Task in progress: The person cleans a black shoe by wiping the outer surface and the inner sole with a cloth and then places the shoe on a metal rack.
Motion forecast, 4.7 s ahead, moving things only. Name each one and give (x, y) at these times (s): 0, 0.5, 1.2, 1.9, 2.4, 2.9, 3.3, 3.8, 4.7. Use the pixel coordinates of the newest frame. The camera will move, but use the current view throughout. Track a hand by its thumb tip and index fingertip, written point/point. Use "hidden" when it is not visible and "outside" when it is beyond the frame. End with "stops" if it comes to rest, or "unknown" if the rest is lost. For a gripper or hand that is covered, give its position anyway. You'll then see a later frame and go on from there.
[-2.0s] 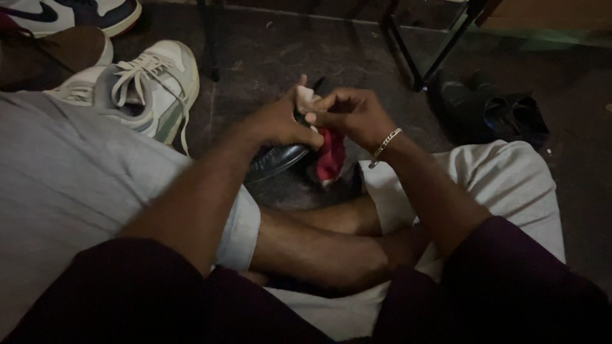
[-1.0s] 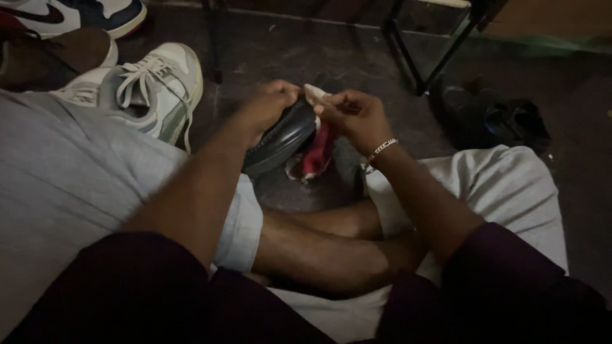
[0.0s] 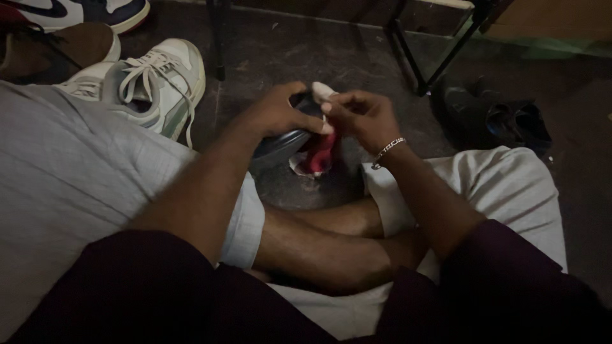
black leather shoe: (287, 141) (313, 118) (311, 117) (313, 117) (312, 116) (302, 104) (314, 106) (311, 108) (325, 103)
red and white cloth: (321, 139) (348, 135) (340, 133) (342, 129) (341, 134) (314, 130) (332, 124) (327, 124) (378, 89)
left hand: (327, 133)/(307, 90) (313, 146)/(315, 99) (312, 145)/(314, 98) (311, 149)/(319, 98) (309, 145)/(316, 97) (309, 135)/(310, 88) (304, 143)/(307, 88) (303, 138)/(307, 88) (306, 131)/(314, 84)
right hand: (329, 108)/(330, 102) (354, 96)/(364, 95) (347, 98)/(351, 89) (353, 94)/(360, 88) (350, 96)/(358, 95) (316, 104)/(322, 89) (348, 97)/(351, 90) (336, 101)/(342, 88) (388, 94)/(376, 99)

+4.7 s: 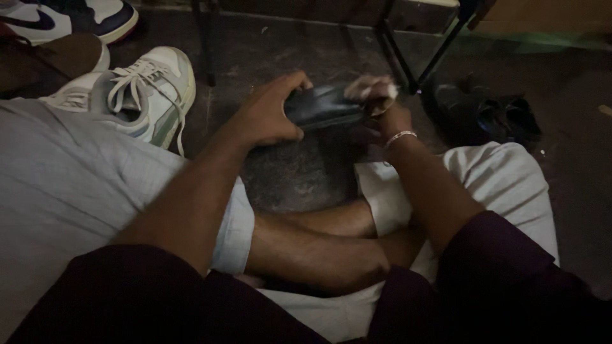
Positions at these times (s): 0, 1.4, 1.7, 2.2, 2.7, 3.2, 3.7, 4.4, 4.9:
black leather shoe: (318, 107) (294, 103) (277, 78) (279, 88) (281, 99) (279, 101) (261, 87) (285, 112) (286, 116)
red and white cloth: (371, 92) (332, 111) (292, 105) (282, 114) (308, 103) (308, 98) (297, 80) (312, 112) (304, 109)
left hand: (300, 135)/(307, 88) (286, 65)/(280, 87) (250, 32)/(266, 76) (263, 46)/(265, 86) (267, 54)/(275, 73) (271, 56)/(284, 66) (235, 43)/(257, 48) (271, 73)/(275, 91) (285, 73)/(281, 103)
right hand: (381, 96)/(369, 102) (318, 119)/(320, 103) (302, 99)/(306, 77) (284, 97)/(290, 82) (312, 91)/(311, 89) (310, 89)/(311, 84) (288, 88)/(294, 89) (312, 100)/(319, 90) (302, 103)/(303, 90)

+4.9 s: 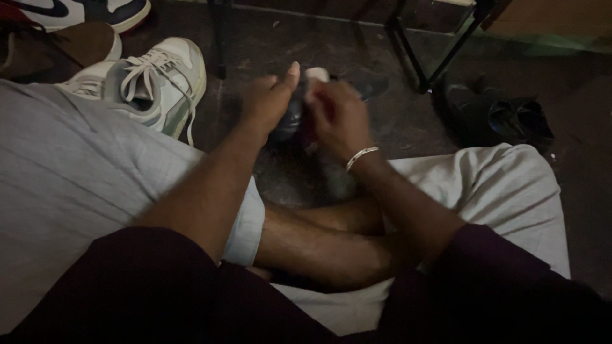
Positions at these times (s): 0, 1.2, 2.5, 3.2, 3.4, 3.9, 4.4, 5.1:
black leather shoe: (295, 110) (308, 103) (311, 101) (312, 105) (313, 106) (296, 99) (316, 96) (293, 105)
red and white cloth: (314, 103) (348, 104) (358, 96) (363, 95) (362, 93) (311, 106) (298, 113) (308, 119)
left hand: (295, 66)/(290, 97) (284, 60)/(282, 84) (290, 64)/(287, 89) (294, 65)/(287, 96) (295, 65)/(288, 96) (278, 69)/(278, 89) (268, 89)/(278, 103) (267, 91)/(269, 113)
right hand: (311, 97)/(313, 83) (364, 88)/(363, 84) (379, 79)/(381, 76) (384, 85)/(381, 87) (384, 81)/(381, 81) (325, 95)/(323, 87) (312, 95)/(312, 85) (317, 106)/(316, 104)

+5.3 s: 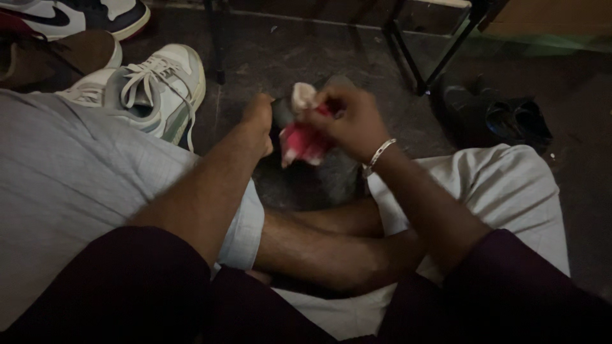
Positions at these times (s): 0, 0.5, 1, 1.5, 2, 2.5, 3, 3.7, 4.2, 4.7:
black leather shoe: (290, 113) (296, 116) (297, 116) (299, 115) (297, 117) (305, 105) (307, 101) (302, 123) (304, 127) (310, 126)
red and white cloth: (304, 129) (320, 134) (318, 140) (323, 139) (340, 154) (328, 167) (320, 157) (335, 145) (341, 143) (332, 151)
left hand: (270, 96)/(268, 114) (273, 98)/(266, 113) (274, 100)/(266, 116) (276, 98)/(274, 111) (270, 97)/(279, 114) (262, 96)/(259, 122) (271, 93)/(273, 109) (297, 96)/(280, 106) (291, 103)/(271, 121) (329, 125)/(291, 100)
right hand: (303, 120)/(315, 114) (310, 121)/(322, 107) (305, 119)/(319, 117) (317, 116)/(326, 117) (306, 113)/(308, 103) (299, 139)/(300, 131) (300, 123)/(306, 124) (333, 109)/(336, 99) (334, 109)/(340, 100) (344, 102)/(348, 106)

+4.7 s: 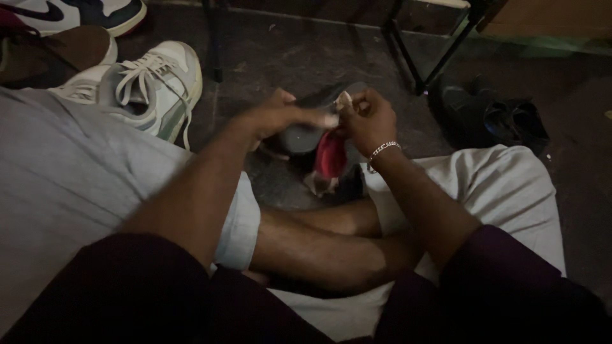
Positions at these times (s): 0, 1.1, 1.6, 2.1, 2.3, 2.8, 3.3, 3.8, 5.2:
black leather shoe: (308, 126) (312, 117) (329, 123) (340, 94) (337, 80) (334, 85) (331, 114) (330, 113) (304, 71)
red and white cloth: (330, 151) (345, 140) (368, 135) (379, 128) (358, 126) (340, 135) (365, 131) (361, 131) (309, 134)
left hand: (328, 125)/(290, 99) (315, 127)/(306, 91) (318, 142)/(319, 93) (318, 112)/(307, 71) (321, 98)/(294, 65) (321, 100)/(299, 69) (324, 120)/(315, 83) (323, 121)/(317, 84) (283, 63)/(265, 86)
right hand: (342, 102)/(347, 106) (347, 96)/(339, 88) (386, 89)/(388, 87) (404, 93)/(399, 89) (378, 82)/(379, 82) (343, 90)/(347, 84) (378, 85)/(382, 81) (364, 87)/(366, 83) (309, 108)/(314, 103)

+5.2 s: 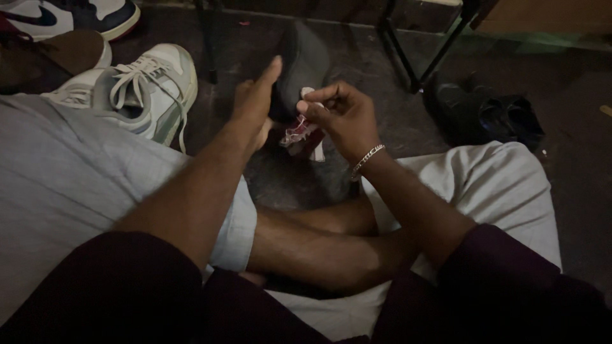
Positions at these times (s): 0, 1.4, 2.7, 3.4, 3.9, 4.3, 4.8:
black leather shoe: (300, 69) (317, 78) (325, 111) (307, 108) (298, 122) (313, 116) (339, 106)
red and white cloth: (306, 132) (329, 143) (353, 130) (354, 101) (321, 88) (311, 142) (308, 125)
left hand: (279, 61)/(262, 85) (317, 95)/(306, 94) (315, 163)/(311, 125) (320, 116)/(299, 112) (288, 115)/(264, 105) (298, 119)/(293, 110) (315, 116)/(318, 121)
right hand: (305, 106)/(311, 101) (328, 107)/(331, 107) (356, 105)/(352, 94) (372, 86)/(377, 71) (336, 75)/(337, 62) (317, 139)/(316, 131) (321, 120)/(319, 112)

